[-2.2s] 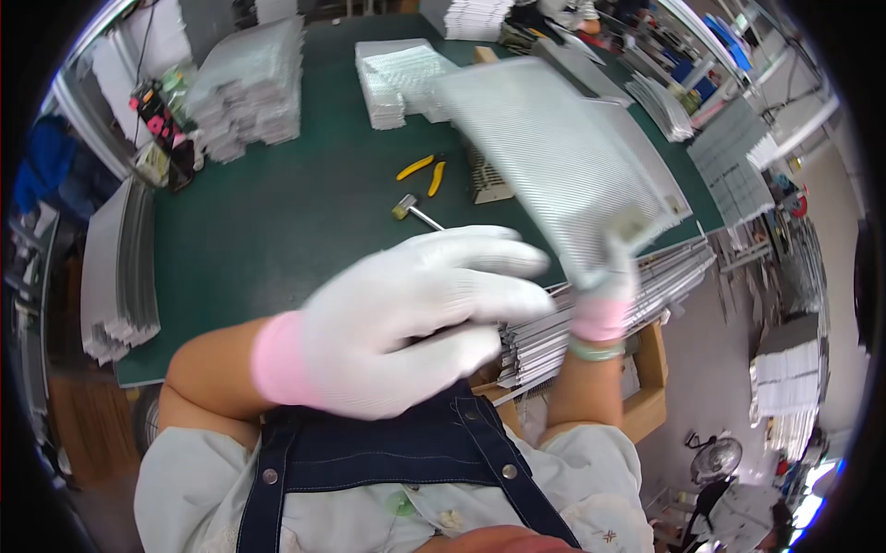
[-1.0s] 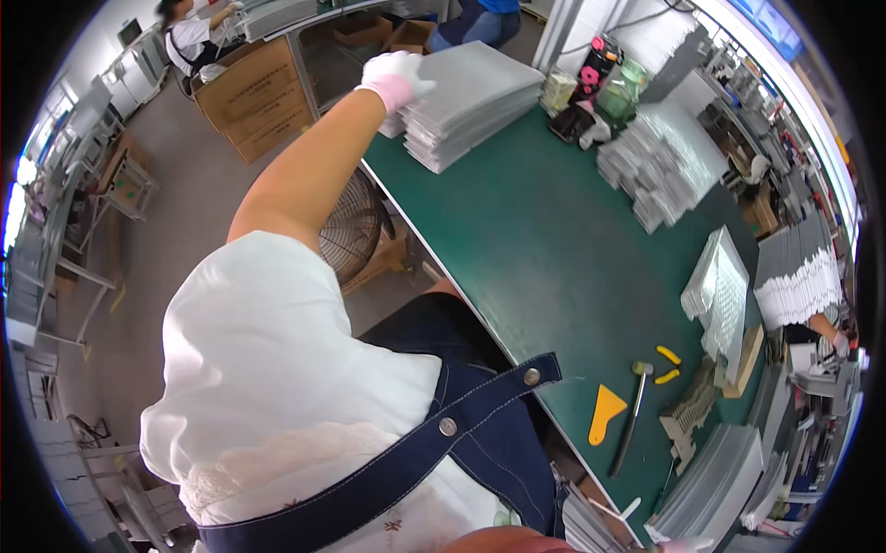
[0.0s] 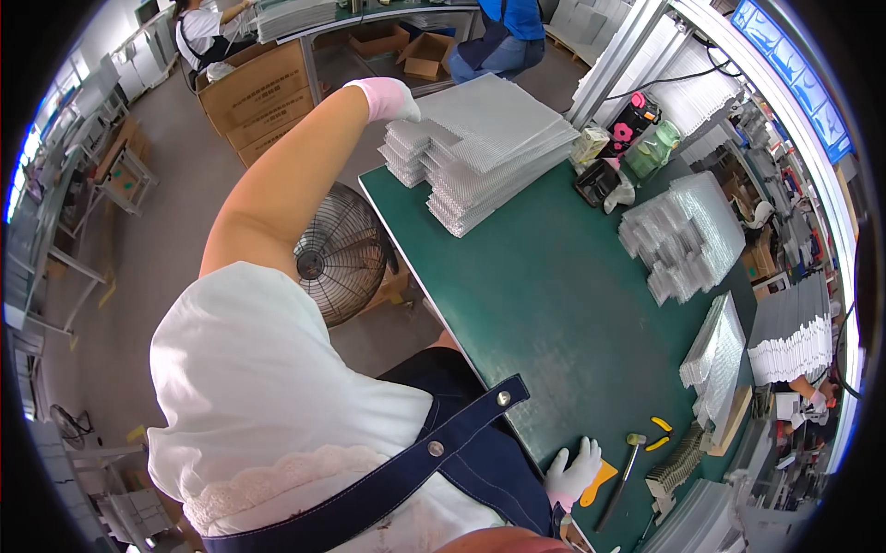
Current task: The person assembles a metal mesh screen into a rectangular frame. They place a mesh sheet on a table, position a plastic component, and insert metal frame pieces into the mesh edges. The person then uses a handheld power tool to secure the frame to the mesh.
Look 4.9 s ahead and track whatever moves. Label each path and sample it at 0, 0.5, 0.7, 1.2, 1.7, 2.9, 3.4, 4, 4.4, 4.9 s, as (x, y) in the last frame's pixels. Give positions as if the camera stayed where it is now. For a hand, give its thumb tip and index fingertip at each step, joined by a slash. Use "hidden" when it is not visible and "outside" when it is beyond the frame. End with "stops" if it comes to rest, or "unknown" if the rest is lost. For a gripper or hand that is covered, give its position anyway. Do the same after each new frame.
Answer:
fine notched mesh sheet: (485, 122) (480, 122) (489, 95) (602, 353) (578, 365) stops
coarse notched mesh sheet: (699, 221) (699, 221) (699, 221) (699, 221) (699, 221) (712, 206) (729, 193) (736, 202) (775, 251) (613, 367)
left hand: (412, 119)/(403, 106) (416, 138)/(405, 123) (423, 95)/(411, 85) (527, 380)/(522, 340) (678, 180)/(668, 165) (713, 164)/(715, 143) (700, 171)/(700, 140) (701, 157)/(707, 181) (712, 222)/(713, 212) (607, 330)/(604, 298)
right hand: (565, 455)/(587, 442) (567, 452)/(587, 440) (566, 451)/(587, 440) (612, 436)/(634, 422) (726, 266)/(738, 273) (740, 244)/(746, 256) (739, 245)/(740, 249) (770, 259)/(762, 245) (787, 343)/(784, 321) (600, 430)/(587, 438)

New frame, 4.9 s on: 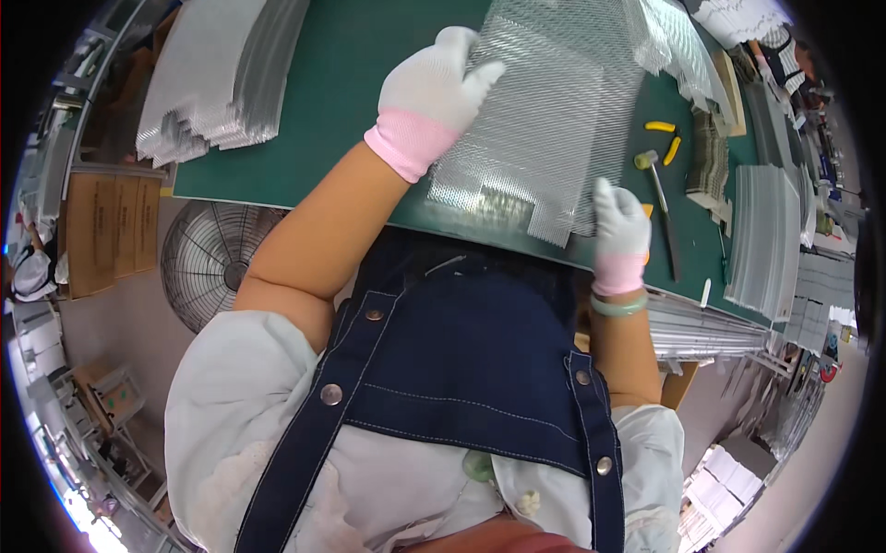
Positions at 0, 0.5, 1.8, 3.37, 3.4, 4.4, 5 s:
coarse notched mesh sheet: (554, 104) (527, 133) (522, 125) hidden hidden hidden hidden
coarse notched mesh sheet: (681, 48) (681, 48) (681, 48) (594, 116) (585, 109) (524, 130) (523, 132)
left hand: (502, 69)/(468, 39) (496, 111)/(463, 93) (474, 105)/(489, 82) (503, 150)/(485, 106) (488, 144)/(458, 100) (475, 147)/(442, 133) (480, 170)/(437, 140)
right hand: (597, 183)/(591, 199) (561, 197)/(575, 217) (547, 196)/(575, 158) (619, 203)/(661, 173) (599, 200)/(639, 171) (553, 178)/(592, 167) (544, 202)/(580, 182)

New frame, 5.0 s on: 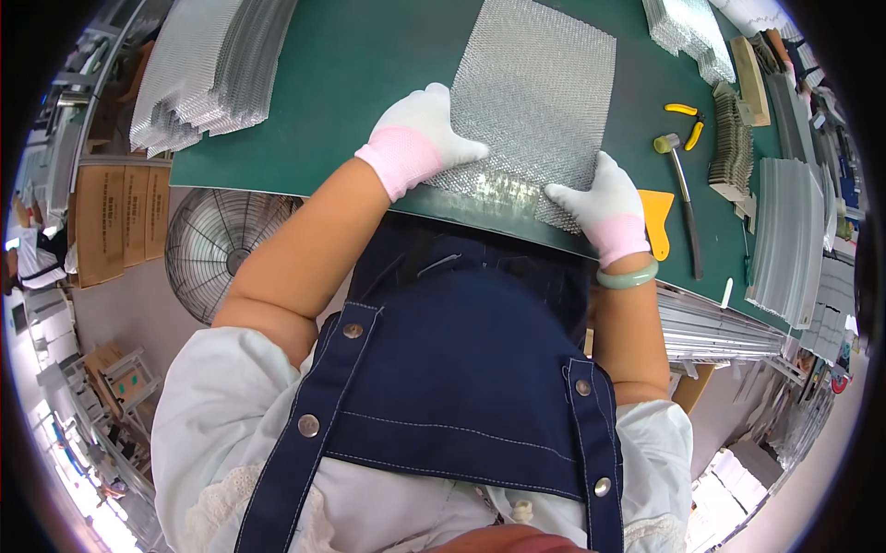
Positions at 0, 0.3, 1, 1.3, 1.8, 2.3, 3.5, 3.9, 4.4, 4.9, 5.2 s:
coarse notched mesh sheet: (529, 108) (536, 101) (538, 113) (542, 154) (528, 161) (524, 155) (525, 154) (524, 145) (524, 145) (538, 145) (536, 146)
gray plastic latch: hidden hidden hidden (745, 216) (519, 271) (510, 265) (503, 263) (499, 259) (501, 257) (522, 255) (525, 249)
left hand: (481, 149)/(435, 118) (478, 156)/(439, 113) (472, 180)/(472, 155) (496, 194)/(498, 175) (463, 248)/(449, 244) (469, 215)/(487, 225) (467, 222)/(482, 218) (487, 240)/(484, 251) (484, 240)/(481, 247) (535, 191)/(562, 150) (533, 203)/(561, 160)
right hand: (554, 185)/(594, 165) (558, 193)/(585, 183) (728, 189)/(730, 191) (758, 208)/(767, 198) (543, 273)/(528, 260) (534, 269)/(526, 259) (530, 265)/(514, 255) (536, 254)/(517, 246) (556, 242)/(539, 238) (520, 259)/(501, 263) (525, 236)/(502, 246)

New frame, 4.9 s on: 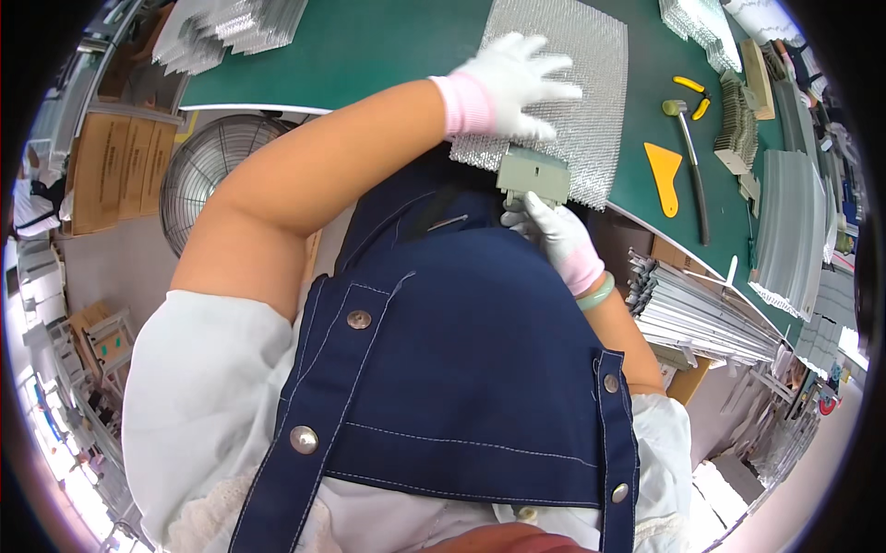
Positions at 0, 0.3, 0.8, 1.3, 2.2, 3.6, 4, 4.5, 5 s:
coarse notched mesh sheet: (551, 90) (548, 98) (551, 108) (547, 101) (538, 88) (538, 88) (538, 88) (536, 119) (527, 107)
gray plastic latch: (534, 177) (537, 171) (537, 196) (517, 191) (517, 191) (517, 191) (517, 191) (506, 210) (499, 200)
bendable aluminum frame strip: hidden hidden hidden hidden (637, 269) (496, 243) (443, 246) stops
left hand: (548, 126)/(575, 91) (543, 145)/(572, 108) (545, 166)/(574, 130) (542, 167)/(580, 113) (675, 298)/(670, 278) (437, 167)/(424, 174) (434, 174)/(437, 187) (438, 193)/(431, 200) (427, 183)/(422, 191)
right hand: (529, 194)/(508, 203) (535, 172)/(510, 185) (540, 200)/(518, 200) (527, 239)/(523, 244) (666, 288)/(634, 267) (591, 191)/(601, 182) (584, 225)/(587, 214) (571, 241)/(568, 246) (567, 225)/(561, 235)

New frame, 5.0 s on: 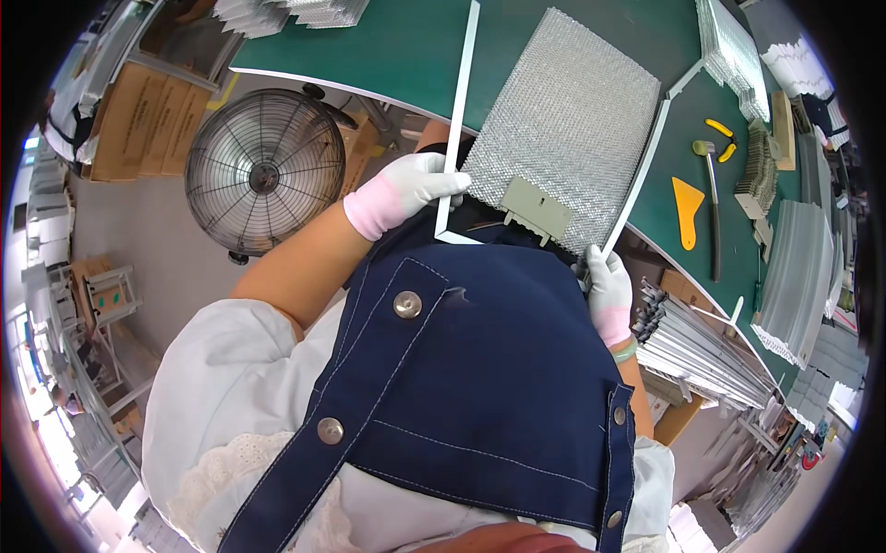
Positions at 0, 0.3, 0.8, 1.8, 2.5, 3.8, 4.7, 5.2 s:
bendable aluminum frame strip: (468, 241) (467, 248) (472, 244) (487, 247) (519, 241) (535, 226) stops
left hand: (468, 182)/(461, 190) (471, 196)/(465, 198) (469, 188)/(480, 182) (488, 179)/(498, 169) (483, 141)/(495, 137) (478, 194)/(506, 186) (495, 166)/(506, 161) (506, 204)/(519, 179)
right hand: (592, 244)/(584, 252) (602, 244)/(590, 246) (602, 239)/(591, 236) (603, 239)/(594, 229) (606, 234)/(596, 221) (609, 208)/(603, 201) (587, 226)/(577, 223) (595, 228)/(582, 225)

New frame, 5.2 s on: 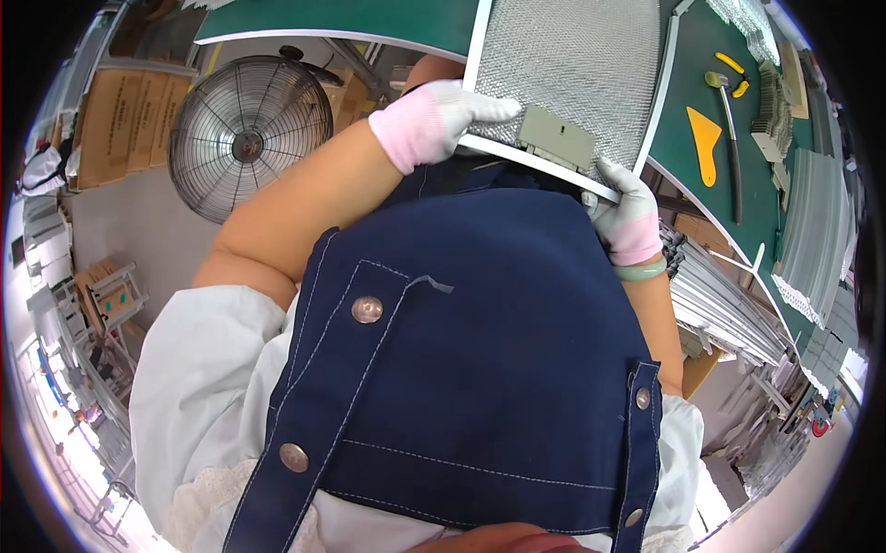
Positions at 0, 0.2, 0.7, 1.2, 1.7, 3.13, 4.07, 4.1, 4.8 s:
coarse notched mesh sheet: (570, 66) (569, 62) (566, 64) (561, 61) (560, 63) (565, 75) (566, 74) (566, 75) (562, 87)
gray plastic latch: (556, 138) (556, 137) (554, 137) (552, 137) (546, 133) (535, 153) (540, 163) (541, 165) (534, 179)
bendable aluminum frame strip: (540, 165) (542, 164) (539, 164) (536, 164) (530, 158) (521, 180) (519, 186) (519, 187) (454, 187)
left hand: (505, 133)/(518, 107) (498, 141)/(513, 117) (493, 98)/(507, 99) (485, 113)/(498, 113) (489, 97)/(500, 102) (476, 77)/(482, 74) (484, 111)/(497, 96) (483, 111)/(498, 96) (478, 121)/(497, 115)
right hand: (606, 161)/(593, 158) (608, 162)/(598, 159) (608, 164)/(596, 161) (604, 156)/(590, 151) (600, 162)/(584, 162) (613, 146)/(595, 139) (613, 201)/(599, 186) (613, 199)/(600, 185) (615, 185)/(606, 167)

